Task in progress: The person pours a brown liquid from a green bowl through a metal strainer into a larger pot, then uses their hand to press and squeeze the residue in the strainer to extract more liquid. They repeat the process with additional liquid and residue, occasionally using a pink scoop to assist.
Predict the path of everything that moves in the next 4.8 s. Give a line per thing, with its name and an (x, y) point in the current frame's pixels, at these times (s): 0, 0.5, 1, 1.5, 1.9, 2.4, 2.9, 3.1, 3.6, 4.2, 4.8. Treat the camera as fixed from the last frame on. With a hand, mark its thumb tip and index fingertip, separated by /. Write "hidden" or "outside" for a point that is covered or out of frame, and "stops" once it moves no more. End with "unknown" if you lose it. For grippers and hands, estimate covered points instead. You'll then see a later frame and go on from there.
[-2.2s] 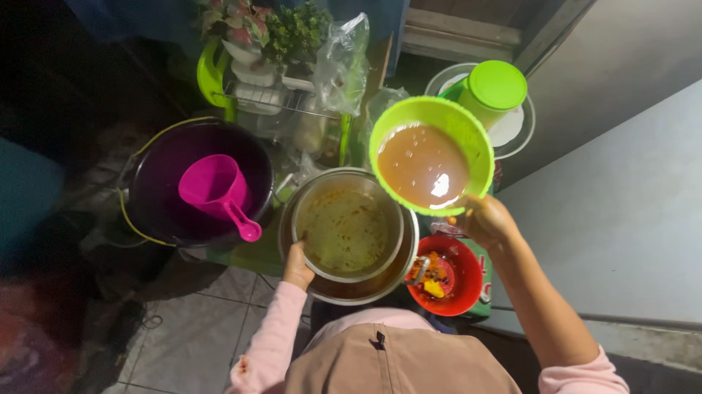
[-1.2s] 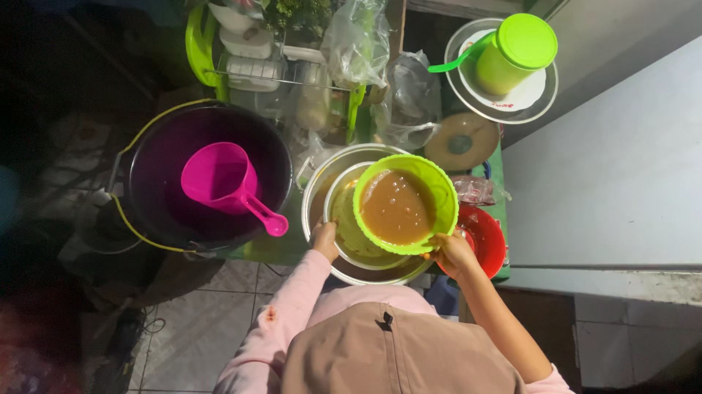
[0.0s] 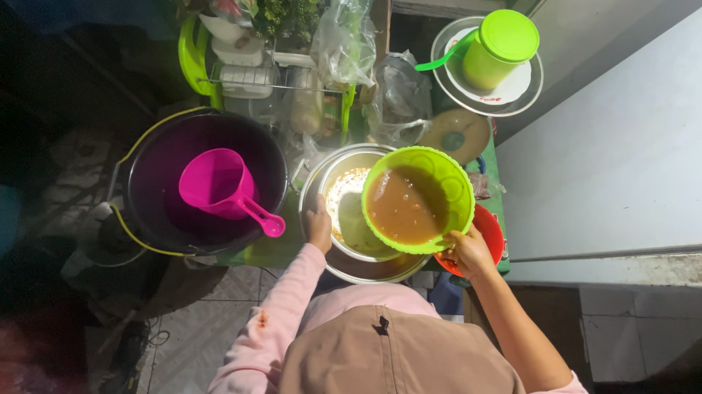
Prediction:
left hand: (318, 194)/(316, 206) (314, 192)/(316, 195) (310, 192)/(314, 193) (310, 194)/(315, 195) (311, 194)/(315, 194) (312, 194)/(316, 195) (314, 194)/(317, 197) (314, 193)/(317, 195) (313, 192)/(317, 193) stops

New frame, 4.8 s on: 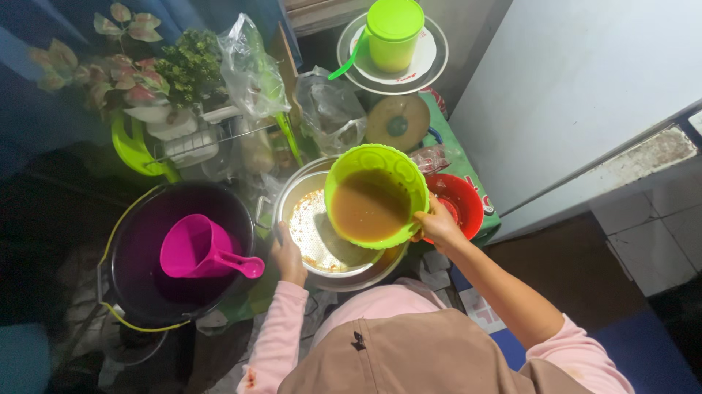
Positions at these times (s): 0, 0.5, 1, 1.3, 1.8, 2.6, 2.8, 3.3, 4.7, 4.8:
lime green plastic bowl: (376, 196) (374, 193) (354, 178) (338, 175) (317, 178) (312, 176) (311, 177) (310, 178) (300, 180) (299, 180)
left hand: (281, 224)/(287, 223) (281, 224)/(291, 224) (285, 227)/(289, 225) (287, 230)/(294, 228) (287, 232)/(291, 231) (285, 234)/(292, 235) (285, 234)/(292, 235) (286, 235)/(293, 234) (287, 241)/(293, 243) (287, 242)/(294, 243)
right hand: (413, 215)/(411, 193) (411, 211)/(408, 188) (394, 189)/(385, 169) (379, 179)/(369, 158) (359, 176)/(347, 159) (354, 174)/(342, 159) (353, 174)/(341, 160) (351, 175)/(338, 157) (344, 176)/(332, 159) (344, 176)/(331, 159)

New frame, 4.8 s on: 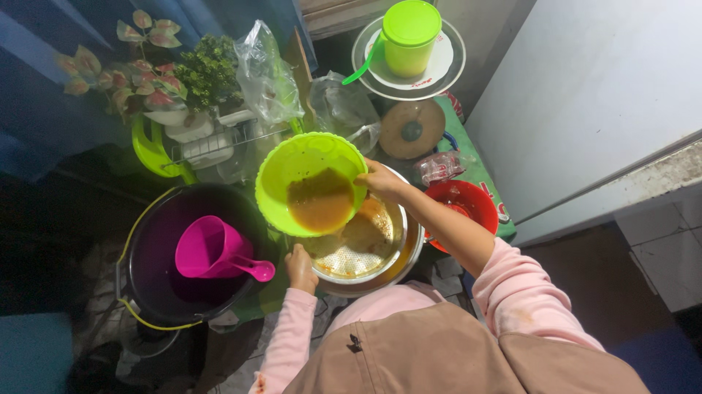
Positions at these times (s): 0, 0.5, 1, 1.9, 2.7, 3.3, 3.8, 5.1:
lime green plastic bowl: (311, 184) (310, 186) (309, 189) (309, 191) (314, 193) (318, 196) (325, 210) (339, 193)
clump of brown pulp residue: hidden hidden hidden (318, 202) (320, 203) (329, 213) hidden hidden
left hand: (298, 244)/(305, 246) (299, 247)/(303, 248) (300, 247)/(307, 248) (301, 249)/(306, 246) (299, 244)/(306, 246) (300, 237)/(305, 236) (303, 234)/(306, 226) (297, 232)/(299, 222)
right hand: (355, 182)/(343, 164) (353, 183)/(343, 171) (352, 184)/(342, 172) (351, 184)/(342, 172) (351, 185)/(345, 178) (350, 184)/(343, 177) (348, 180)/(338, 170) (360, 181)/(354, 165)

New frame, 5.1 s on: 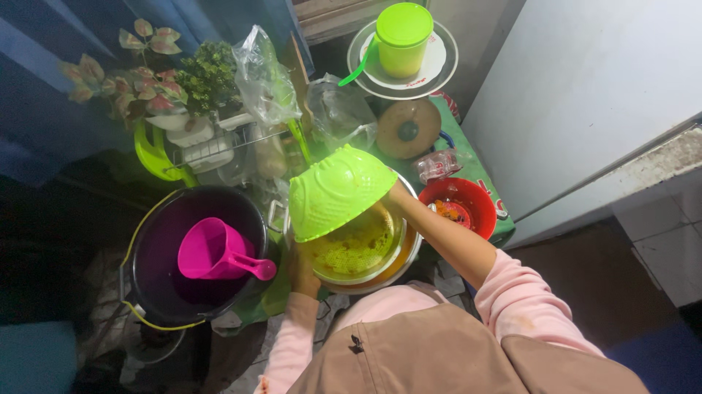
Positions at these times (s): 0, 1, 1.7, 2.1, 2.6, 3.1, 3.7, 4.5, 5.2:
lime green plastic bowl: (339, 194) (300, 189) (341, 188) (349, 198) (348, 198) (353, 199) (427, 165) (466, 209) (449, 210)
round perforated metal strainer: (348, 229) (332, 229) (356, 222) (369, 222) (370, 218) (366, 217) (346, 214) stops
left hand: (298, 233)/(300, 223) (284, 234)/(295, 224) (310, 225)/(316, 215) (327, 214)/(332, 203) (330, 211)/(333, 202) (323, 220)/(324, 213) (302, 235)/(301, 234) stops
right hand: (359, 181)/(353, 165) (351, 188)/(346, 176) (393, 198)/(387, 196) (402, 207)/(397, 203) (399, 208)/(394, 221) (408, 207)/(400, 215) (474, 182)/(462, 179) (500, 221)/(497, 215) (485, 219)/(497, 213)

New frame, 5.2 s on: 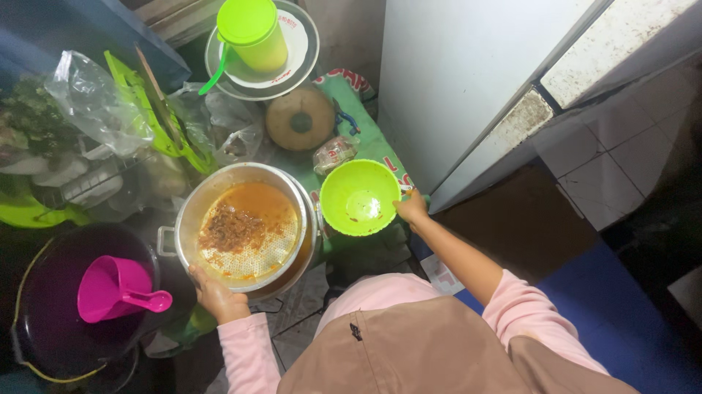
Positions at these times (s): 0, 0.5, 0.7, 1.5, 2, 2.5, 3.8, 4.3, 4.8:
round perforated metal strainer: (240, 228) (255, 223) (256, 223) (247, 237) (245, 238) (251, 240) (259, 239) (248, 239) (244, 234)
clump of brown pulp residue: (231, 230) (231, 230) (231, 230) (231, 257) (226, 251) (217, 260) (229, 254) (233, 230) (218, 236)
left hand: (190, 267)/(195, 261) (205, 262)/(214, 261) (204, 263)/(210, 254) (187, 267)/(198, 258) (183, 264)/(198, 255) (191, 261)/(203, 250) (197, 258)/(210, 249) (183, 258)/(199, 248) (178, 254)/(195, 245)
right hand: (394, 200)/(406, 191) (315, 209)/(310, 199) (281, 230)/(267, 210) (251, 240)/(249, 238) (262, 248)/(250, 229) (233, 243)/(230, 218) (248, 253)/(245, 242) (232, 209)/(233, 215) (217, 248)/(220, 239)

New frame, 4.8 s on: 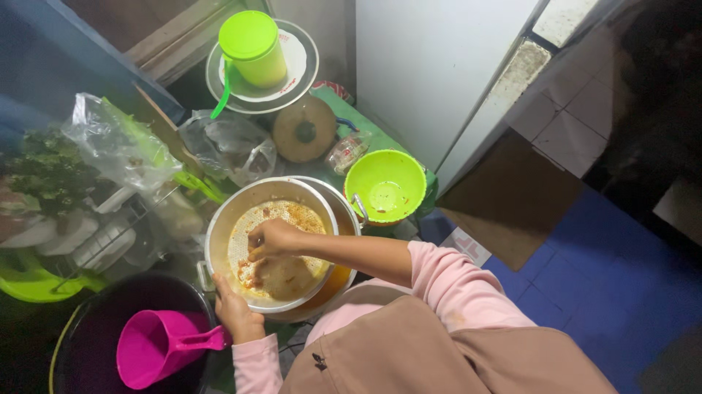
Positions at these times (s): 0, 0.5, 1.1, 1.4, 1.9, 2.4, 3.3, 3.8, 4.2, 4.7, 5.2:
round perforated metal strainer: (272, 244) (276, 245) (279, 244) (278, 243) (278, 244) (284, 242) (281, 238) (281, 240) (285, 234) (287, 233) (279, 236)
clump of brown pulp residue: (258, 241) (266, 234) (268, 232) (266, 233) (267, 235) (285, 205) (383, 199) (381, 208) stops
left hand: (213, 276)/(225, 268) (216, 277)/(227, 266) (219, 275)/(228, 266) (219, 276)/(230, 266) (219, 276)/(230, 266) (225, 272)/(234, 262) (221, 268)/(231, 259) (220, 268)/(231, 258) (225, 263)/(235, 253) (226, 261)/(236, 252) (218, 265)/(229, 254)
right hand: (252, 260)/(253, 251) (250, 249)/(269, 242) (249, 243)/(267, 237) (247, 242)/(267, 239) (250, 244)/(268, 241) (283, 215)/(275, 200) (376, 200)/(382, 194) (382, 180)/(376, 179) (305, 209)/(296, 204) (289, 242)/(284, 240) (360, 174)/(364, 172)

